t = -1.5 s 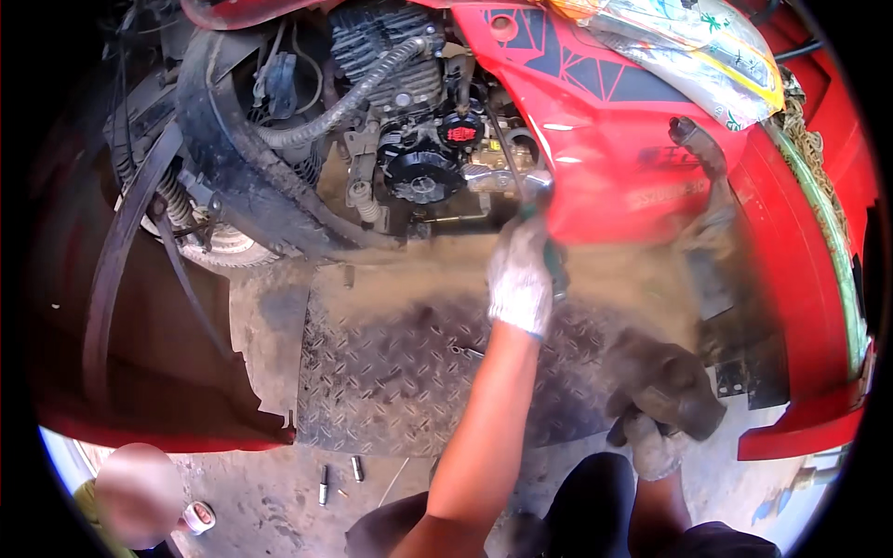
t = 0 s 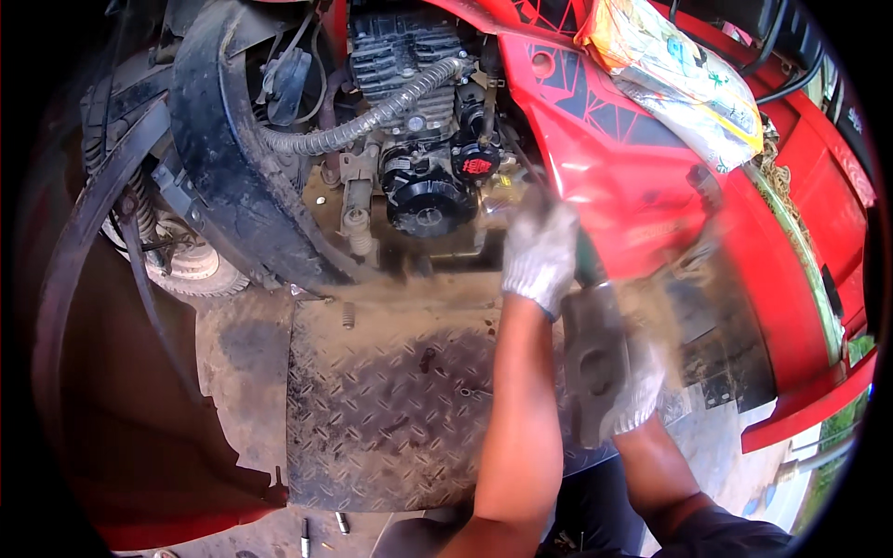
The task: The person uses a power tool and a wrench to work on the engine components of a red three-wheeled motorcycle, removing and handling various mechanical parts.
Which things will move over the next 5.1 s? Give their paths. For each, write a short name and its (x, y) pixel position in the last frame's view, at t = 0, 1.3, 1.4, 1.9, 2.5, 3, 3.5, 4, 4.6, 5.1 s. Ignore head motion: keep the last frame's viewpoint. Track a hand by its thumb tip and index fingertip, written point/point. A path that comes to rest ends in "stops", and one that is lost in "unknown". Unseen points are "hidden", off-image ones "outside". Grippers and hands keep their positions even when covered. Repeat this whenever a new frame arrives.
long green-handled screwdriver: (547, 209) outside outside outside outside hidden hidden hidden hidden hidden
heavy dark hammer: (597, 365) (615, 396) (621, 404) (605, 398) hidden hidden hidden hidden hidden hidden
left hand: (564, 207)/(559, 203) outside outside (370, 525)/(356, 511) (370, 511)/(371, 490) (471, 128)/(457, 117) (467, 130)/(459, 109) (469, 129)/(458, 115) (473, 129)/(470, 119) (471, 136)/(475, 99)
right hand: (582, 363)/(592, 339) (623, 393)/(618, 372) (623, 392)/(618, 372) (612, 381)/(614, 370) (488, 147)/(484, 138) (485, 99)/(492, 99) (497, 100)/(494, 103) (485, 95)/(494, 89) (485, 115)/(483, 113) (493, 104)/(485, 114)

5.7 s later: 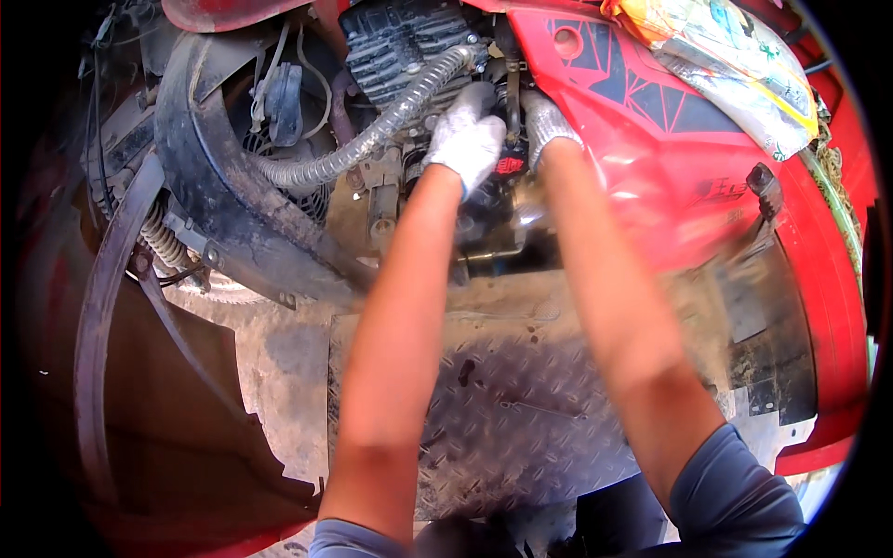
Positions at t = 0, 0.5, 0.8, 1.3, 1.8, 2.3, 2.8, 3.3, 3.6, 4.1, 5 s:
left hand: (488, 115)/(490, 88) (491, 119)/(496, 100) (505, 105)/(499, 90) (508, 86)/(493, 90) (513, 101)/(512, 98) (517, 96)/(509, 89) (521, 87)/(502, 80) (516, 91)/(510, 89) (526, 90)/(520, 99) (513, 92)/(523, 102) (524, 63)/(521, 64)
right hand: (519, 80)/(510, 81) (522, 65)/(511, 73) (521, 68)/(501, 80) (503, 80)/(485, 89) (510, 83)/(509, 83) (534, 73)/(526, 76) (533, 82)/(540, 68) (547, 97)/(539, 90) (575, 92)/(569, 78) (556, 113)/(551, 107) (560, 135)/(536, 158)

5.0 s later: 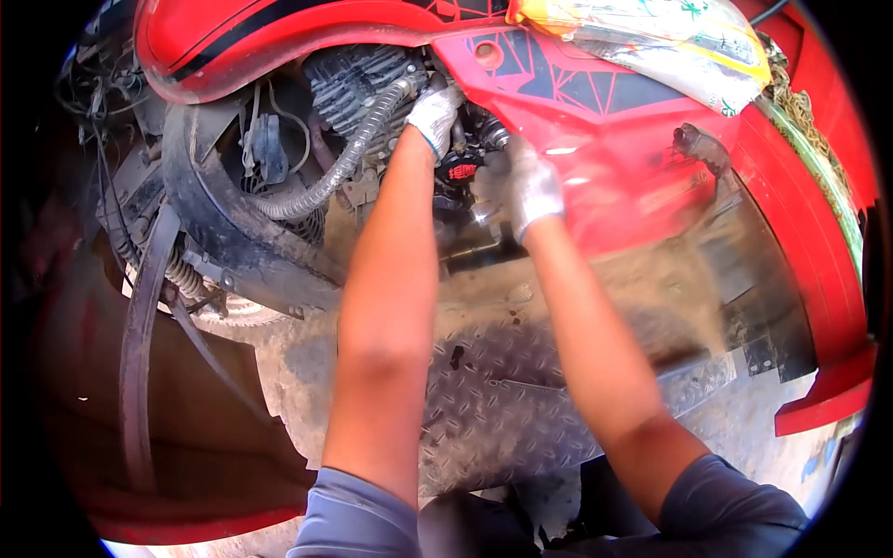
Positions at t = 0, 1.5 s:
cylindrical starter motor: (491, 135) (472, 147)
left hand: (468, 75)/(468, 75) (455, 139)/(436, 108)
right hand: (507, 136)/(492, 159) (476, 144)/(473, 146)

